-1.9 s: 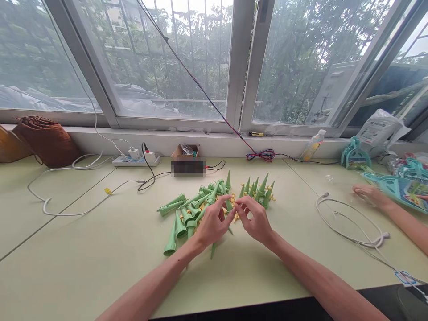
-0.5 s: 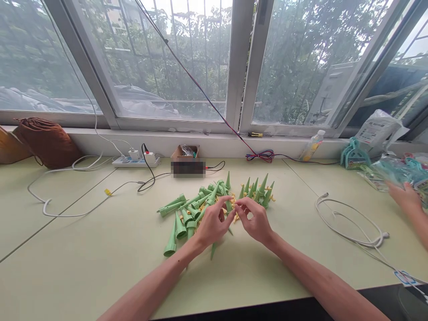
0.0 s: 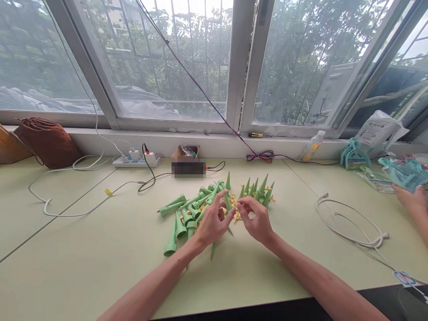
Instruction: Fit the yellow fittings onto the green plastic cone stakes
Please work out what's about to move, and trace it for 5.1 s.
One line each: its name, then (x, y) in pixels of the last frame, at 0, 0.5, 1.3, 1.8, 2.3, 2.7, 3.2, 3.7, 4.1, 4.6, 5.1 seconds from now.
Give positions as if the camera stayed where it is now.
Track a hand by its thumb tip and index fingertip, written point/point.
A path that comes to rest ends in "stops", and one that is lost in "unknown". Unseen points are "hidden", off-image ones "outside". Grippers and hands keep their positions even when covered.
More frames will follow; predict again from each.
green cone stake: (227, 202) (224, 200) (220, 195) (220, 196) (221, 198) (222, 199) stops
left hand: (234, 209)/(229, 192) (232, 205)/(227, 189) (224, 198)/(221, 187) (226, 198)/(222, 190) (228, 200)/(223, 191) (228, 201)/(225, 192) (231, 204)/(228, 193) stops
right hand: (240, 205)/(237, 207) (240, 205)/(237, 207) (237, 206)/(236, 205) (234, 213)/(232, 211) (233, 219)/(231, 212) (234, 218)/(230, 212) (236, 215)/(232, 213) stops

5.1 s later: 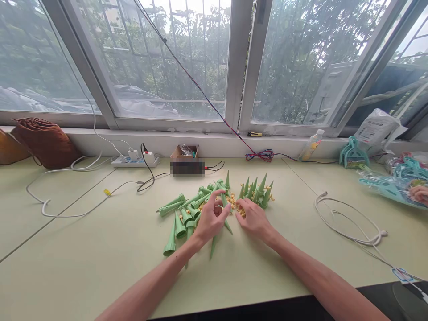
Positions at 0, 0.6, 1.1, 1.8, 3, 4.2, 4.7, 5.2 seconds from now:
right hand: (238, 213)/(236, 207) (238, 210)/(235, 212) (238, 210)/(236, 206) (236, 210)/(235, 209) (239, 201)/(235, 202) stops

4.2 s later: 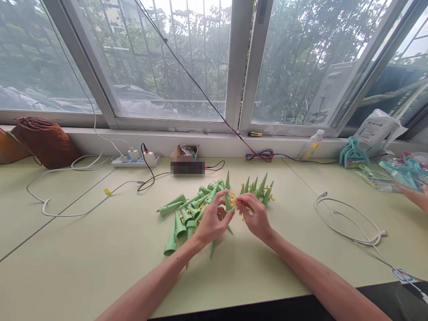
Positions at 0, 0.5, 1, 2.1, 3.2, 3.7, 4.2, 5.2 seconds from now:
left hand: (234, 210)/(231, 194) (235, 211)/(231, 194) (234, 212)/(231, 195) (234, 205)/(230, 194) (234, 205)/(231, 195) (234, 204)/(230, 194) (234, 207)/(231, 193) (229, 199)/(227, 194)
right hand: (239, 203)/(235, 203) (239, 203)/(235, 202) (238, 204)/(235, 202) (239, 206)/(232, 201) (238, 206)/(233, 204) (236, 206)/(234, 207) (235, 207)/(235, 212) (236, 204)/(236, 212)

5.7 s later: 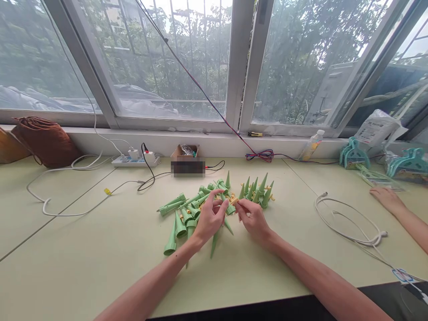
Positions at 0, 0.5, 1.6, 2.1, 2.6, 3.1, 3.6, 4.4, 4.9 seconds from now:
left hand: (229, 201)/(226, 194) (230, 202)/(225, 191) (230, 202)/(225, 195) (231, 203)/(226, 203) (231, 204)/(226, 204) (231, 205)/(228, 203) (231, 205)/(228, 207) stops

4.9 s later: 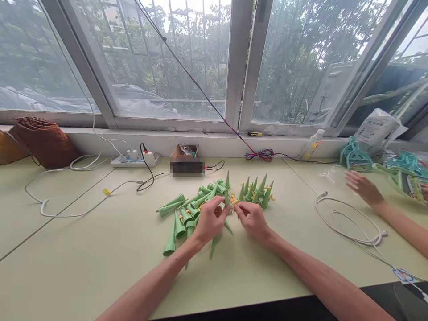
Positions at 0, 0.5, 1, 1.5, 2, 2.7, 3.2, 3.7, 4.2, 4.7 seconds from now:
green cone stake: (227, 199) (227, 199) (227, 199) (227, 200) (227, 200) (227, 200) (228, 200) (233, 209) (229, 207) (233, 205)
left hand: (231, 206)/(227, 210) (231, 206)/(231, 208) (231, 206)/(230, 209) (231, 207)/(230, 209) (232, 207)/(228, 210) (232, 207)/(226, 211) (232, 207)/(227, 212) (232, 211)/(237, 209) (232, 211)/(234, 213) (228, 205)/(229, 197)

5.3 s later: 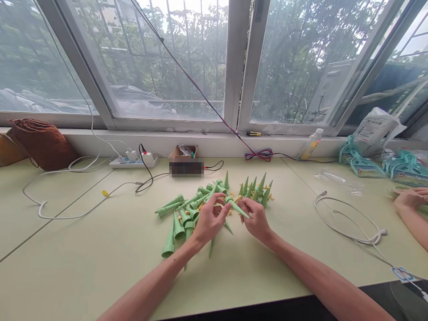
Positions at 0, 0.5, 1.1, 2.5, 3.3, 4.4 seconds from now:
left hand: (232, 204)/(228, 199) (232, 202)/(228, 200) (231, 206)/(228, 199) (226, 211)/(235, 207) (227, 212)/(232, 202) (228, 213)/(232, 204)
right hand: (240, 202)/(242, 214) (239, 203)/(241, 214) (237, 206)/(242, 217) (236, 209)/(241, 221) stops

